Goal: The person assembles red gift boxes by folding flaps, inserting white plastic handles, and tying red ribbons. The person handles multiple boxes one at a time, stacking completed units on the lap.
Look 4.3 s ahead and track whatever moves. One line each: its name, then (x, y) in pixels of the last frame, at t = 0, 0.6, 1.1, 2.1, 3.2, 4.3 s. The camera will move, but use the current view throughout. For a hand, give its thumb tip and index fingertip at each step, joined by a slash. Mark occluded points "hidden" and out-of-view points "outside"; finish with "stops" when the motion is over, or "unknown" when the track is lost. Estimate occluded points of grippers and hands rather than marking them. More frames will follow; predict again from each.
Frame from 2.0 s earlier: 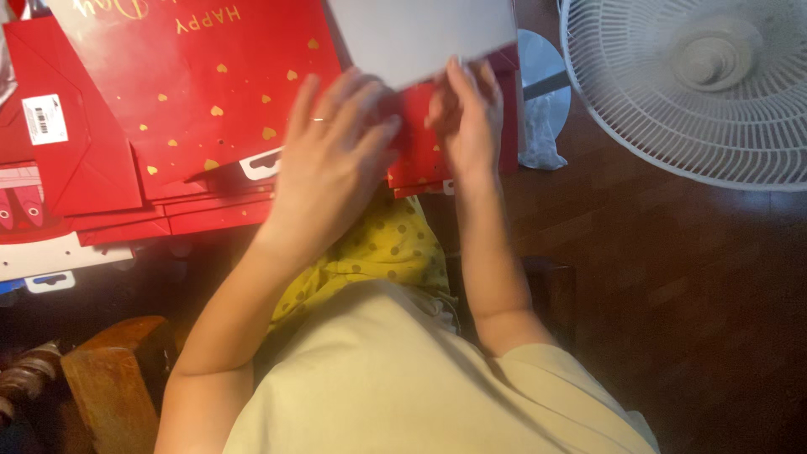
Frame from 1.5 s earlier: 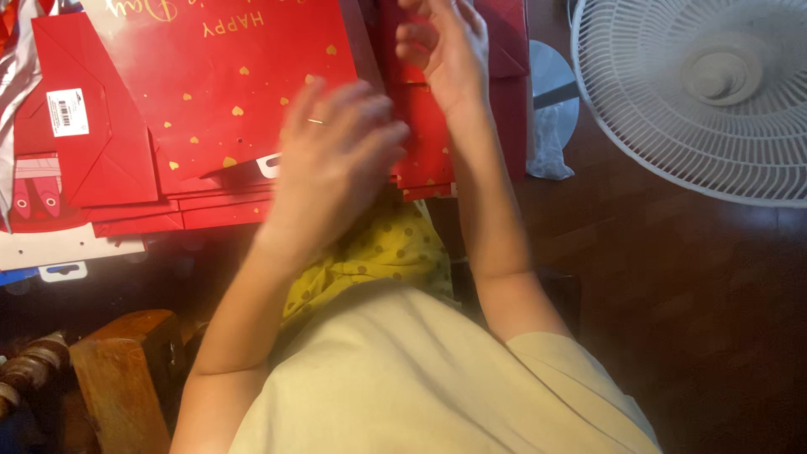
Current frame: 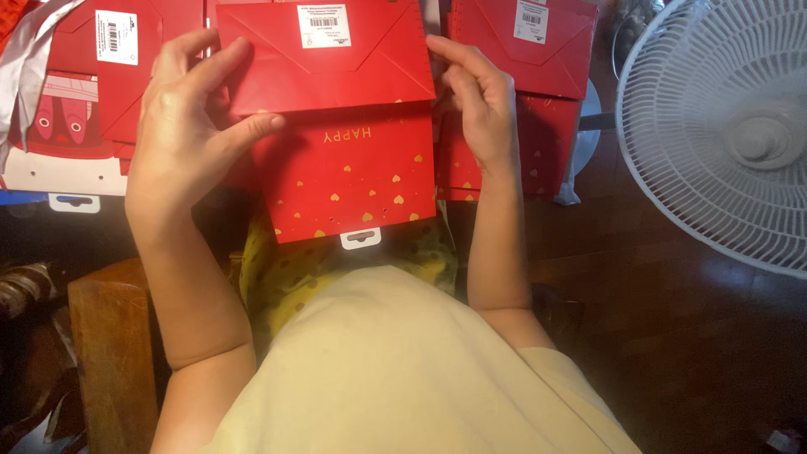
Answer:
red gift bag with gold hearts: (334, 120) (380, 110) (515, 101) (533, 106) (559, 94) (559, 94)
red gift bag with gold hearts: (177, 25) (177, 25) (177, 25) (177, 25) (367, 46) (354, 71)
red ribbon handle: hidden hidden (464, 59) (464, 59) (498, 38) (449, 51)
left hand: (265, 118)/(240, 51) (330, 126)/(316, 73) (475, 143)/(481, 76) (490, 202)/(509, 135) (485, 86)/(472, 82) (434, 100)/(436, 87)
right hand: (448, 72)/(434, 43) (467, 92)/(492, 47) unknown

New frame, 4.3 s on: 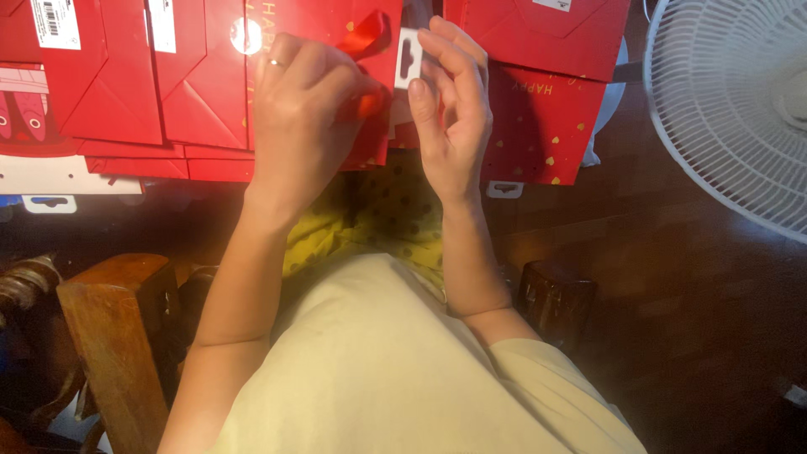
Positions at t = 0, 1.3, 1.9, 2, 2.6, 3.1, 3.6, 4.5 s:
red gift bag with gold hearts: (271, 63) (274, 62) (276, 58) (277, 58) (292, 62) (282, 58) (275, 52) (281, 51)
red ribbon handle: (359, 44) (314, 82) (291, 88) (292, 88) (340, 52) (334, 21) hidden hidden
left hand: (370, 97)/(364, 84) (324, 83)/(297, 87) (313, 77)/(283, 86) (316, 78)/(285, 88) (276, 29)/(249, 20) (358, 14)/(350, 8) (337, 1)/outside (345, 9)/(341, 9)
right hand: (417, 82)/(429, 46) (368, 97)/(374, 87) (357, 93)/(367, 88) (359, 90)/(368, 86) (377, 103)/(386, 90) (392, 81)/(399, 51) (385, 25)/outside (400, 30)/(402, 12)

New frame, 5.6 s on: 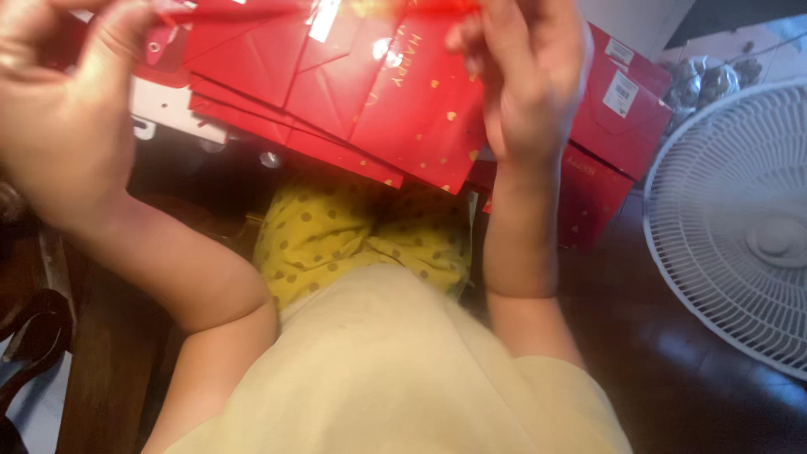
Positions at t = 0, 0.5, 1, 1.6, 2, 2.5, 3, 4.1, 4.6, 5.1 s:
red gift bag with barcode label: (246, 44) (246, 44) (282, 44) (306, 74) (306, 69) (309, 74) (302, 66) (310, 69) (331, 69) (341, 68)

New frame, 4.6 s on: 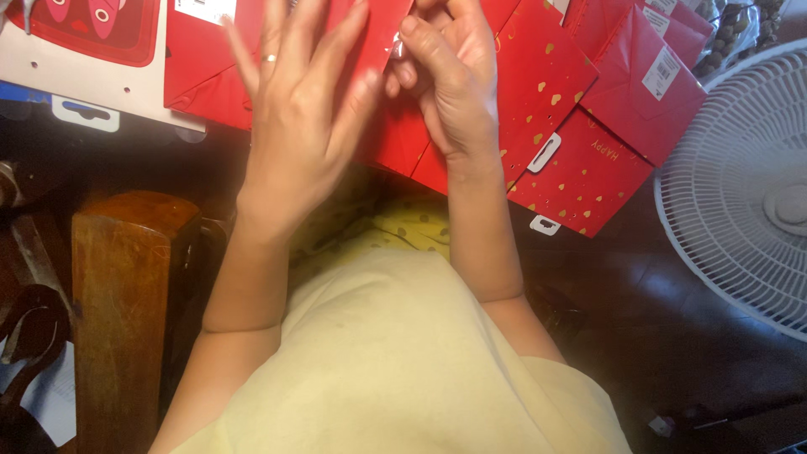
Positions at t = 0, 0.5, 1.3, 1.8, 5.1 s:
red gift bag with barcode label: (330, 44) (338, 35) (339, 13) (339, 18) (335, 8)
left hand: (373, 84)/(357, 9) (346, 57)/(356, 15) (350, 50)/(369, 15) (353, 51)/(380, 11) (373, 38)/outside
right hand: (409, 25)/(415, 4) (409, 51)/(450, 9) (409, 50)/(419, 49) (412, 56)/(422, 57) unknown

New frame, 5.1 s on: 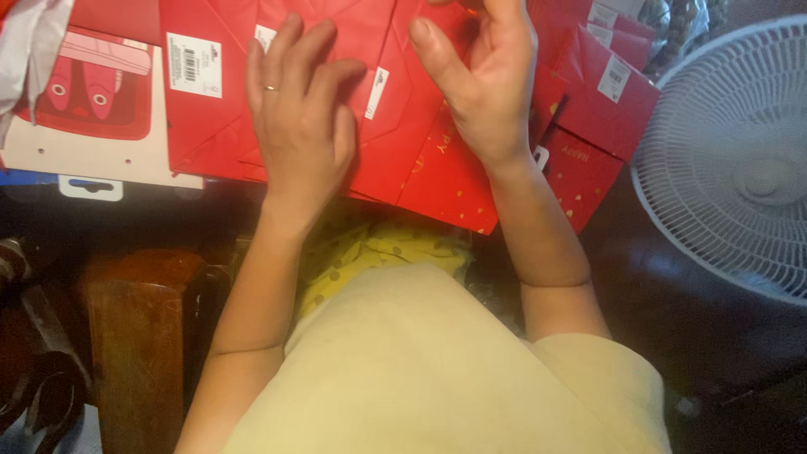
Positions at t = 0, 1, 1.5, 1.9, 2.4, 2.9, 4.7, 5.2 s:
red gift bag with gold hearts: (448, 126) (448, 126) (432, 141) (437, 136) (433, 132) (432, 123) (442, 91) (442, 91)
left hand: (341, 84)/(362, 46) (384, 154)/(380, 111) (377, 136)/(378, 114) (388, 140)/(386, 143) (392, 144)/(396, 126) (395, 136)/(395, 116) unknown

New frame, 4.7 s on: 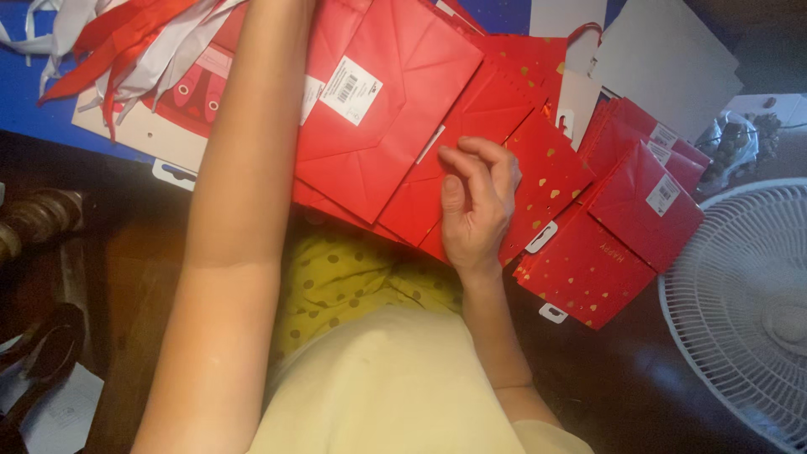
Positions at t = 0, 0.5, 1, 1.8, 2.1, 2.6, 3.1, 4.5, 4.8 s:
red gift bag with gold hearts: (492, 177) (492, 177) (492, 177) (474, 219) (477, 222) (525, 277) (451, 191) (430, 196) (435, 202)
red ribbon handle: hidden hidden hidden hidden hidden hidden hidden (510, 208) (547, 226)
right hand: (443, 174)/(445, 153) (434, 180)/(441, 157) (500, 223)/(497, 196) (573, 268)/(580, 248) (569, 269)/(578, 246) (631, 329)/(624, 280) (578, 261)/(571, 257) (517, 251)/(527, 255) (521, 246)/(526, 257)

